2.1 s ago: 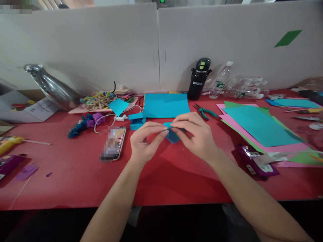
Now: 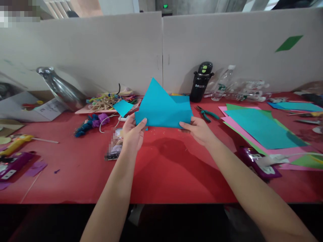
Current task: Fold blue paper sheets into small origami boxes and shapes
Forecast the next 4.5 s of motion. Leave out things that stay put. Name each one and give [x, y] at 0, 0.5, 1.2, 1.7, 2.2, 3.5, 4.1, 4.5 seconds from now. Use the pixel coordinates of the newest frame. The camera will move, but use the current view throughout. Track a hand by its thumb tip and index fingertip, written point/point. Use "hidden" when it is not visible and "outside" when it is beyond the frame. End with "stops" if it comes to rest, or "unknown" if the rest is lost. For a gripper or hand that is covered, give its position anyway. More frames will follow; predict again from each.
folded blue paper sheet: [159, 111] [162, 116] [162, 116] [162, 116] [165, 115] [173, 125] [177, 129] [185, 123]
left hand: [148, 119]/[141, 113] [151, 120]/[149, 117] [151, 121]/[149, 118] [151, 121]/[146, 117] [155, 122]/[150, 117] [167, 130]/[171, 128] [168, 131]/[171, 128] [164, 128]/[160, 118]
right hand: [179, 123]/[179, 121] [185, 121]/[183, 121] [189, 113]/[188, 117] [192, 111]/[189, 115] [184, 118]/[182, 116] [184, 118]/[184, 118] [181, 133]/[178, 118] [192, 118]/[195, 116]

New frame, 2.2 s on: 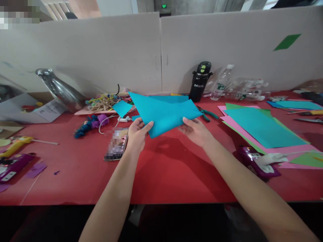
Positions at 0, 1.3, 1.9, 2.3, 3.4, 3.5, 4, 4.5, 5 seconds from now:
folded blue paper sheet: [164, 116] [172, 126] [176, 130] [184, 123] [181, 145] [182, 143] [185, 128] [177, 131] [186, 124]
left hand: [154, 122]/[149, 118] [166, 130]/[170, 128] [167, 132]/[170, 128] [163, 128]/[159, 118] [175, 145]/[171, 149] [175, 144]/[170, 149] [165, 134]/[168, 132] [164, 135]/[164, 132] [151, 130]/[148, 124]
right hand: [183, 118]/[181, 116] [182, 118]/[183, 118] [179, 133]/[177, 118] [190, 118]/[193, 116] [181, 142]/[176, 126] [180, 139]/[178, 125] [181, 130]/[180, 130] [180, 128]/[182, 129] [196, 118]/[201, 111]

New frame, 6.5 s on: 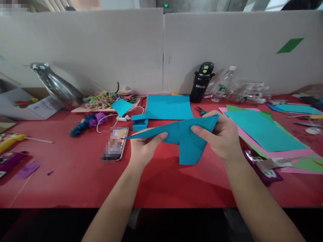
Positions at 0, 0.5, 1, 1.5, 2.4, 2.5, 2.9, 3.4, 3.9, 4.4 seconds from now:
folded blue paper sheet: [183, 134] [182, 134] [182, 137] [180, 137] [180, 139] [180, 139] [180, 139] [176, 138] stops
left hand: [166, 133]/[162, 133] [166, 134]/[162, 134] [172, 139]/[165, 139] [175, 139]/[162, 127] [175, 140]/[164, 134] [174, 141]/[164, 135] [174, 141]/[165, 134] [171, 139]/[160, 134] [169, 137]/[158, 133] [167, 138]/[157, 133]
right hand: [191, 128]/[201, 126] [191, 130]/[201, 128] [190, 134]/[201, 131] [187, 138]/[201, 137] [186, 137]/[197, 135] [186, 137]/[197, 135] [186, 137]/[197, 135] [193, 135]/[197, 132] [203, 131]/[202, 129] [200, 140]/[204, 134]

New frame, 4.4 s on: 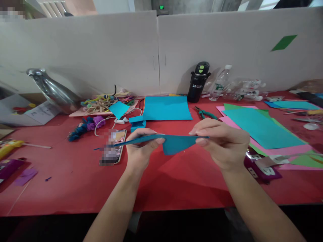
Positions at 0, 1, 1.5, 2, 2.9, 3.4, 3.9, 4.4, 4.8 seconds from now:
folded blue paper sheet: [171, 141] [166, 131] [166, 135] [168, 139] [165, 137] [160, 135] [155, 130] [151, 127] [145, 125]
left hand: [163, 140]/[153, 135] [158, 131]/[148, 124] [160, 131]/[151, 122] [165, 134]/[157, 122] [161, 132]/[154, 122] [155, 128]/[145, 118] [150, 126]/[141, 118] [146, 124]/[136, 116] [139, 122]/[129, 116]
right hand: [195, 141]/[198, 135] [196, 128]/[184, 117] [183, 126]/[187, 135] [188, 122]/[190, 134] [181, 126]/[191, 138] [176, 133]/[174, 134] [173, 136]/[173, 140] [171, 138]/[174, 144] [169, 141]/[171, 141]

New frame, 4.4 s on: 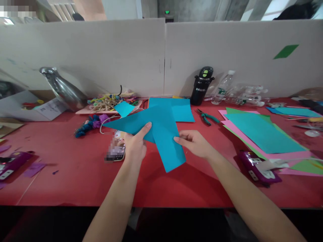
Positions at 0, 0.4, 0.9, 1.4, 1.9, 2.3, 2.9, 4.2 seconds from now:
folded blue paper sheet: [157, 126] [151, 124] [146, 121] [142, 120] [163, 115] [175, 128] [169, 153] [174, 160]
left hand: [152, 123]/[142, 115] [146, 121]/[136, 115] [138, 119]/[127, 114] [136, 119]/[125, 116] [142, 120]/[138, 118] [151, 127]/[158, 126] [163, 136]/[161, 138] [165, 143]/[165, 146]
right hand: [175, 137]/[178, 144] [173, 140]/[174, 141] [173, 138]/[174, 141] [173, 140]/[174, 140] [192, 120]/[192, 122] [203, 120]/[202, 121] [194, 131]/[192, 133] [193, 129]/[191, 133]

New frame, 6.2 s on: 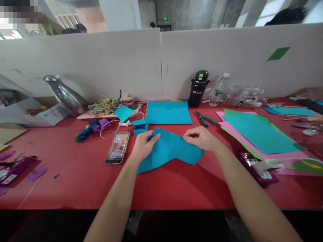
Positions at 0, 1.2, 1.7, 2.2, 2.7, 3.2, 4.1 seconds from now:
folded blue paper sheet: [166, 149] [170, 154] [163, 149] [153, 139] [166, 156] [161, 172] [180, 131]
left hand: [161, 134]/[151, 142] [167, 139]/[160, 146] [158, 135]/[145, 142] [145, 129]/[141, 136] [154, 134]/[152, 127] [170, 148]/[171, 150] [154, 132]/[152, 126]
right hand: [186, 139]/[185, 143] [180, 139]/[179, 141] [186, 139]/[187, 141] [197, 126]/[197, 128] [185, 138]/[189, 144] [177, 147]/[176, 151] [196, 128]/[197, 132]

